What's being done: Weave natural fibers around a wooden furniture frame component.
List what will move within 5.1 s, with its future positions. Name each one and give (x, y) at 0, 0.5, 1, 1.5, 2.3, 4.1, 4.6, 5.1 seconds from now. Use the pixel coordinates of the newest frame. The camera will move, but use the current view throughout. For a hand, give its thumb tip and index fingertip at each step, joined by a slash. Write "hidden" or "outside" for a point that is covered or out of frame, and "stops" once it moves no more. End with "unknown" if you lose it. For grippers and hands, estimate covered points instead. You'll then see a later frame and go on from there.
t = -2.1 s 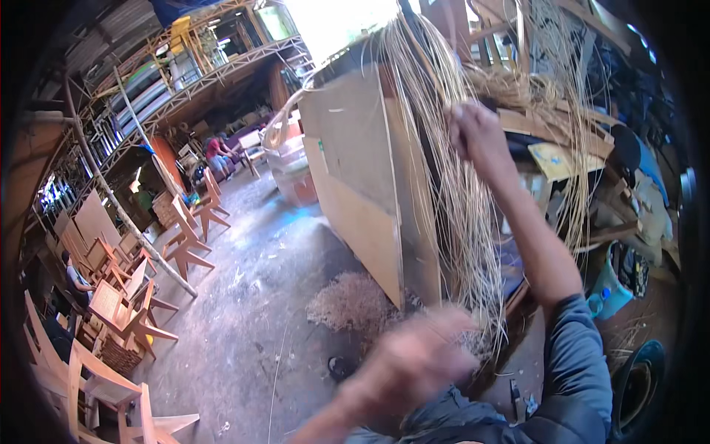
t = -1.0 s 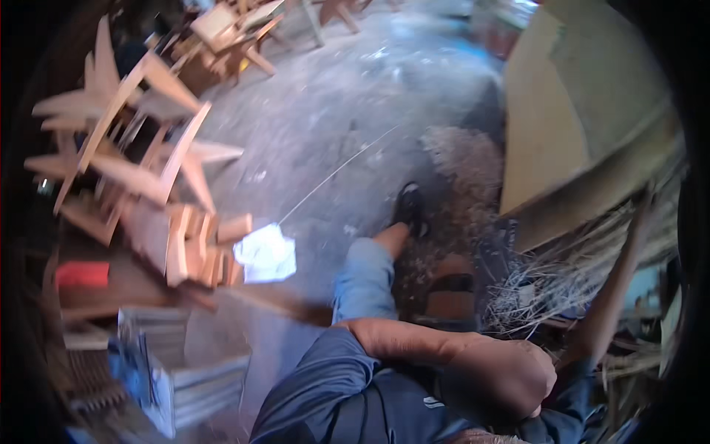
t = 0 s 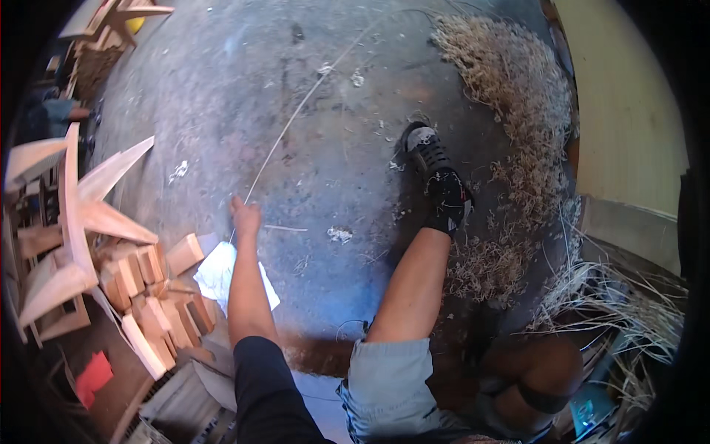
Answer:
long thin rattan strip: (294, 114) (318, 68) outside outside outside (345, 206) (218, 275) (542, 418)
left hand: (254, 203)/(233, 196) (288, 204)/(287, 202) (444, 441)/(446, 432) outside outside (275, 395)/(278, 393) (244, 391)/(250, 396) (499, 401)/(498, 393)
right hand: (515, 346)/(519, 343) (524, 338)/(522, 336) (590, 390)/(588, 370) (618, 337)/(619, 323) (609, 322)/(608, 310) unknown

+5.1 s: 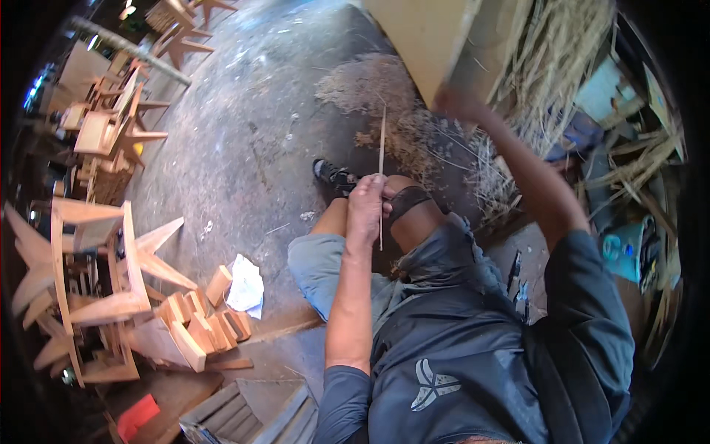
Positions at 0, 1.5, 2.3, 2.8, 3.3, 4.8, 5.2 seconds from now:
long thin rattan strip: (382, 150) (412, 165) (404, 174) (386, 214) (405, 217) (393, 230) (368, 278)
wooden-handled knife: (514, 271) (462, 194) (422, 210) (445, 185) (426, 202) (426, 185) (427, 203)
left hand: (379, 179)/(385, 183) (404, 219)/(398, 233) (399, 222)/(401, 236) (365, 324)/(368, 337) (384, 282)/(386, 295) (394, 204)/(396, 220) (342, 388)/(342, 398)
right hand: (440, 100)/(445, 103) (467, 205)/(463, 195) (420, 215)/(421, 207) (436, 181)/(435, 172) (423, 210)/(424, 203) (421, 192)/(425, 188) (412, 205)/(415, 201)

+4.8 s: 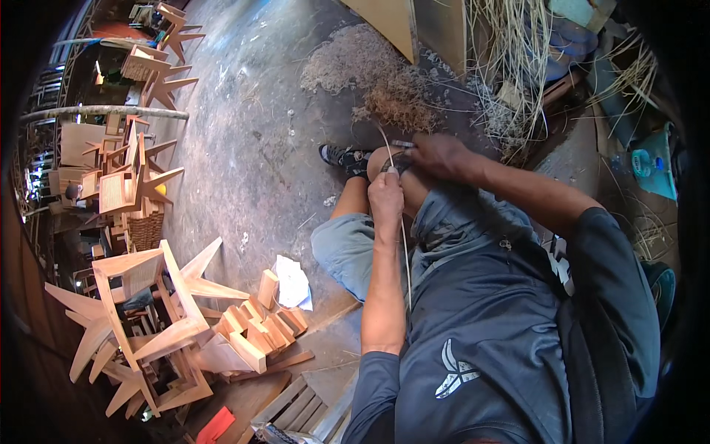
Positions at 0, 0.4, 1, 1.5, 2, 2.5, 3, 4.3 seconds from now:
long thin rattan strip: (397, 200) (395, 252) (390, 183) (358, 244) (407, 191) (396, 224) (401, 223) (394, 198)
wooden-handled knife: (416, 147) (421, 164) (414, 166) (404, 147) (426, 165) (411, 169) (416, 159) (408, 166)
left hand: (391, 174)/(397, 189) (389, 366)/(392, 376) (391, 191)/(391, 206) (378, 348)/(380, 363) (399, 220)/(397, 230) (377, 274)/(377, 279) (388, 308)/(389, 321) (367, 251)/(371, 255)
right hand: (413, 155)/(418, 150) (407, 170)/(409, 165) (410, 172)/(408, 167) (413, 150)/(410, 138) (412, 171)/(419, 164) (405, 172)/(413, 167) stops

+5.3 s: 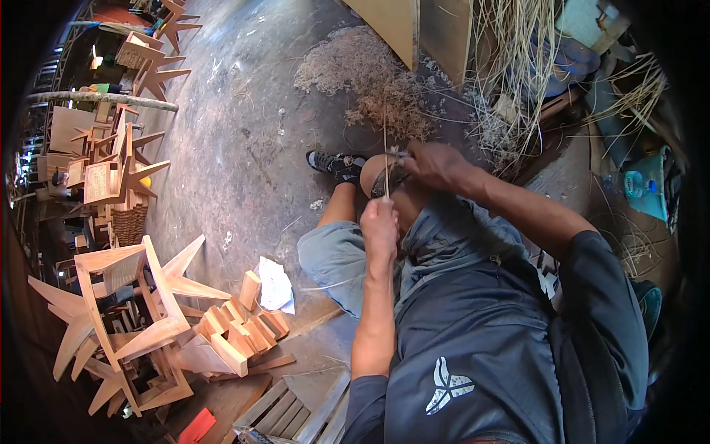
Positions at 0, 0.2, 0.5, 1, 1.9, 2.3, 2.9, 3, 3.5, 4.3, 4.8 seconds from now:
long thin rattan strip: (386, 183) (391, 198) (365, 310) (413, 180) (400, 198) (403, 209) (418, 208) (422, 208) (411, 209) (396, 240) (397, 238)
wooden-handled knife: (410, 158) (405, 182) (412, 171) (439, 232) (452, 217) (448, 225) (468, 225) (478, 196) (452, 266) (455, 224) (471, 163)
left hand: (388, 200)/(394, 208) (389, 220)/(395, 229) (358, 366)/(364, 369) (401, 227)/(406, 237) (395, 256)/(402, 262) (396, 272)/(402, 276) (397, 293)/(402, 295) (396, 301)/(400, 303) (403, 267)/(410, 270) (385, 275)/(381, 266) (397, 252)/(404, 255)
right hand: (407, 164)/(415, 157) (403, 187)/(411, 179) (410, 172)/(414, 161) (418, 225)/(414, 228) (402, 217)/(404, 218) (403, 221)/(409, 221) (411, 216)/(425, 222) (423, 180)/(436, 190) (407, 264)/(408, 263) (408, 213)/(410, 212) (431, 133)/(432, 136)

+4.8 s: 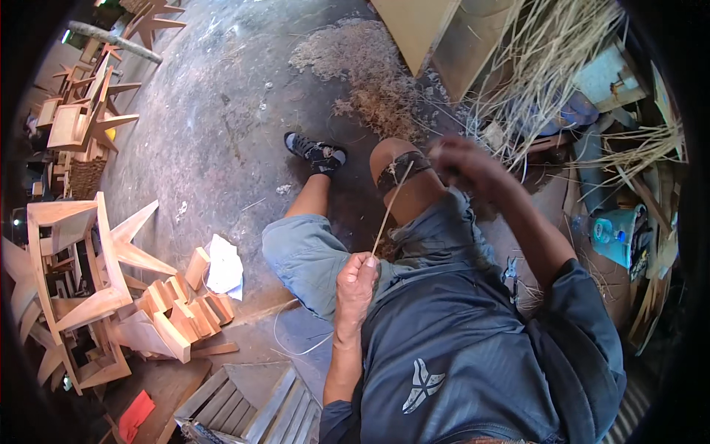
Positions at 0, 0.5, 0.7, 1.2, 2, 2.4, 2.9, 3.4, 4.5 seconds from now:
long thin rattan strip: (377, 242) (363, 231) (367, 236) (360, 239) (382, 249) (380, 251) (381, 240) (375, 240) (388, 224)
wooden-handled knife: (468, 183) (413, 238) (418, 226) (484, 145) (438, 255) (433, 263) (420, 274) (435, 246) (430, 267)
left hand: (375, 257)/(381, 261) (355, 246)/(365, 256) (360, 250)/(369, 260) (367, 256)/(377, 263) (375, 265)/(377, 265) (370, 273)/(370, 272) (369, 270)/(370, 270) (365, 263)/(369, 263) (379, 249)/(385, 255)
right hand: (438, 145)/(434, 148) (388, 223)/(377, 227) (383, 189)/(371, 207) (454, 126)/(454, 122) (391, 232)/(390, 229) (388, 244)/(387, 239) (380, 260)/(377, 254) (408, 230)/(403, 224) (390, 250)/(390, 252)

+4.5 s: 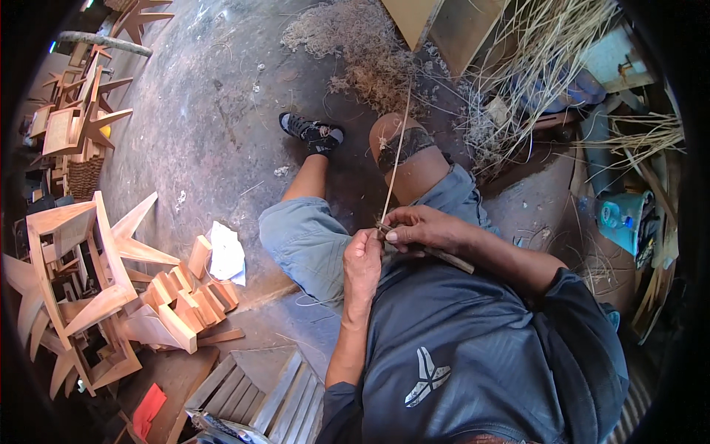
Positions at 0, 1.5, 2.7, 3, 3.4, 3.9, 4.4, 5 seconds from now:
long thin rattan strip: (387, 205) (393, 213) (395, 216) (400, 212) (400, 216) (405, 203) (406, 207) (407, 202)
wooden-handled knife: (433, 251) (441, 246) (464, 224) (443, 257) (478, 193) (447, 238) (469, 219) (446, 249)
left hand: (379, 231)/(385, 237) (372, 267)/(376, 271) (376, 260)/(379, 259) (377, 261)/(378, 261) (351, 299)/(353, 299) (384, 249)/(387, 252) (371, 275)/(372, 276) (388, 236)/(385, 235)
right hand: (390, 233)/(390, 235) (395, 220)/(398, 221) (420, 205)/(416, 197) (394, 239)/(396, 236) (432, 163)/(434, 164) (400, 222)/(396, 218) (417, 192)/(419, 194) (399, 223)/(400, 221)

